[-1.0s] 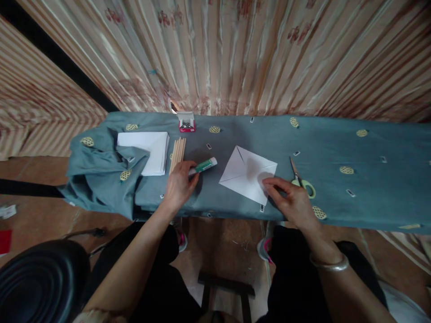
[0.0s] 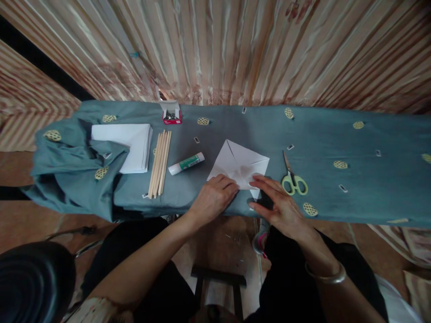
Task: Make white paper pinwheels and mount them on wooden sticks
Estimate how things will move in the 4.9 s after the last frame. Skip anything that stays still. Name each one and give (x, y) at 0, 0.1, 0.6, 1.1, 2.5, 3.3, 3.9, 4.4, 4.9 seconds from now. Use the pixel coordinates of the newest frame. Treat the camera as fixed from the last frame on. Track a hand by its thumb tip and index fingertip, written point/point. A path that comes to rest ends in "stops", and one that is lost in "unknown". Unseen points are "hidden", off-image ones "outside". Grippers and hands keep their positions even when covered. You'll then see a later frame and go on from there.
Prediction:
left hand: (237, 193)/(238, 191) (237, 195)/(238, 193) (234, 200)/(241, 195) (235, 199)/(240, 195) (235, 199)/(241, 196) (237, 199)/(240, 196) (240, 207)/(241, 200) (234, 201)/(235, 199) (235, 207)/(238, 203)
right hand: (251, 203)/(248, 185) (251, 199)/(247, 188) (244, 189)/(244, 190) (244, 188)/(246, 190) (246, 195)/(237, 177) (260, 173)/(260, 157) (264, 183)/(257, 174) (270, 195)/(254, 183) (258, 197)/(254, 196)

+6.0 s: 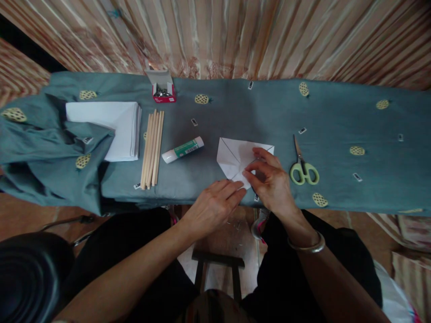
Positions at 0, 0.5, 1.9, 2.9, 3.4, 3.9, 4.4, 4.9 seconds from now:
white paper pinwheel: (242, 162) (242, 163) (243, 164) (244, 166) (246, 166) (252, 172) stops
left hand: (240, 202)/(245, 193) (240, 202)/(243, 196) (240, 203)/(242, 197) (219, 175)/(225, 173) (242, 198)/(244, 192) (238, 203)/(243, 199) (243, 205)/(247, 201) (242, 204)/(249, 194)
right hand: (246, 172)/(245, 173) (245, 173)/(245, 172) (247, 187)/(236, 167) (275, 164)/(268, 157) (277, 175)/(267, 169) (274, 202)/(263, 188) (260, 186)/(259, 187) (256, 181)/(255, 184)

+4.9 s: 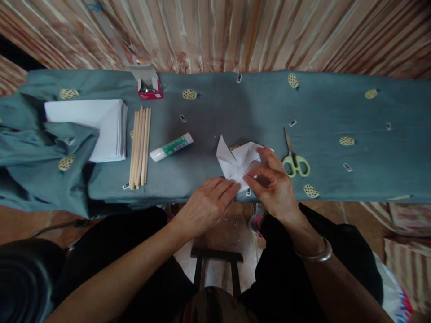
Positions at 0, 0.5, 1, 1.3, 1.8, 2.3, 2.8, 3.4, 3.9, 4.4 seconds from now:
left hand: (233, 199)/(240, 189) (233, 200)/(241, 192) (234, 200)/(241, 191) (234, 200)/(240, 192) (235, 199)/(239, 193) (235, 201)/(239, 193) (237, 198)/(239, 191) (214, 172)/(220, 170) (236, 196)/(239, 190) (230, 198)/(234, 195)
right hand: (247, 176)/(246, 179) (245, 175)/(247, 176) (245, 176)/(242, 174) (247, 179)/(238, 172) (247, 183)/(238, 165) (246, 183)/(237, 165) (262, 175)/(244, 161) (272, 165)/(266, 149) (277, 173)/(268, 164) (267, 195)/(259, 183)

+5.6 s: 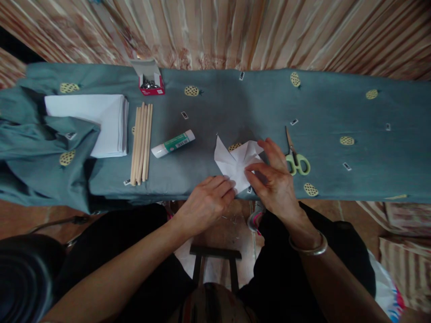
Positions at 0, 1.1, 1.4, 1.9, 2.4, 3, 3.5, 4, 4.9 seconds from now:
left hand: (233, 198)/(235, 194) (232, 197)/(234, 194) (232, 197)/(234, 194) (232, 197)/(234, 194) (231, 198)/(233, 194) (228, 190)/(231, 186) (232, 187)/(240, 177) (238, 185)/(246, 178) (236, 181)/(244, 174)
right hand: (249, 171)/(243, 173) (246, 171)/(238, 166) (246, 171)/(237, 170) (246, 171)/(235, 165) (246, 174)/(235, 165) (246, 181)/(228, 168) (248, 181)/(236, 172) (254, 179)/(240, 171) (250, 173)/(238, 168)

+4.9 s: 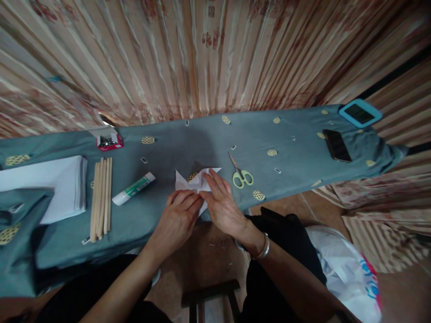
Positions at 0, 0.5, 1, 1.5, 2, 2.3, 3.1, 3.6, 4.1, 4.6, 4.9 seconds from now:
right hand: (208, 198)/(199, 196) (208, 199)/(198, 196) (216, 202)/(201, 194) (212, 202)/(201, 199) (215, 203)/(200, 198) (212, 200)/(199, 195) (215, 200)/(195, 190) (207, 201)/(187, 193) (215, 202)/(193, 194) (215, 207)/(194, 194) (214, 207)/(198, 199)

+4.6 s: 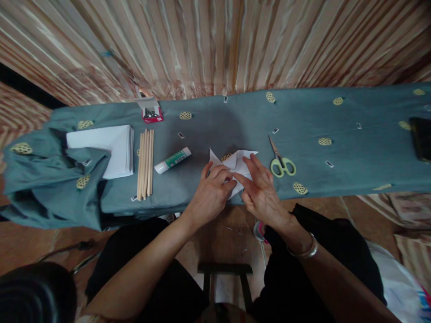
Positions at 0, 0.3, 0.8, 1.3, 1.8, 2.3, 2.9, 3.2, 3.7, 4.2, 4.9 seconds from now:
white paper pinwheel: (232, 170) (232, 170) (238, 165) (228, 175) (225, 177) (223, 175) (215, 172) (207, 170) (177, 164) (31, 148) (10, 157)
left hand: (229, 188)/(238, 185) (228, 187)/(239, 183) (206, 163)/(200, 146) (221, 171)/(228, 174) (227, 180)/(225, 173) (227, 181)/(224, 171) (219, 175)/(215, 170) (212, 174)/(208, 167) (176, 167)/(172, 159) (38, 155)/(18, 140) (8, 163)/outside
right hand: (249, 190)/(230, 172) (248, 189)/(233, 178) (255, 175)/(246, 168) (245, 187)/(234, 177) (244, 193)/(228, 180) (243, 192)/(226, 176) (234, 192)/(214, 177) (229, 194)/(209, 179) (234, 177)/(223, 163) (170, 146)/(168, 148) (147, 115)/(148, 117)

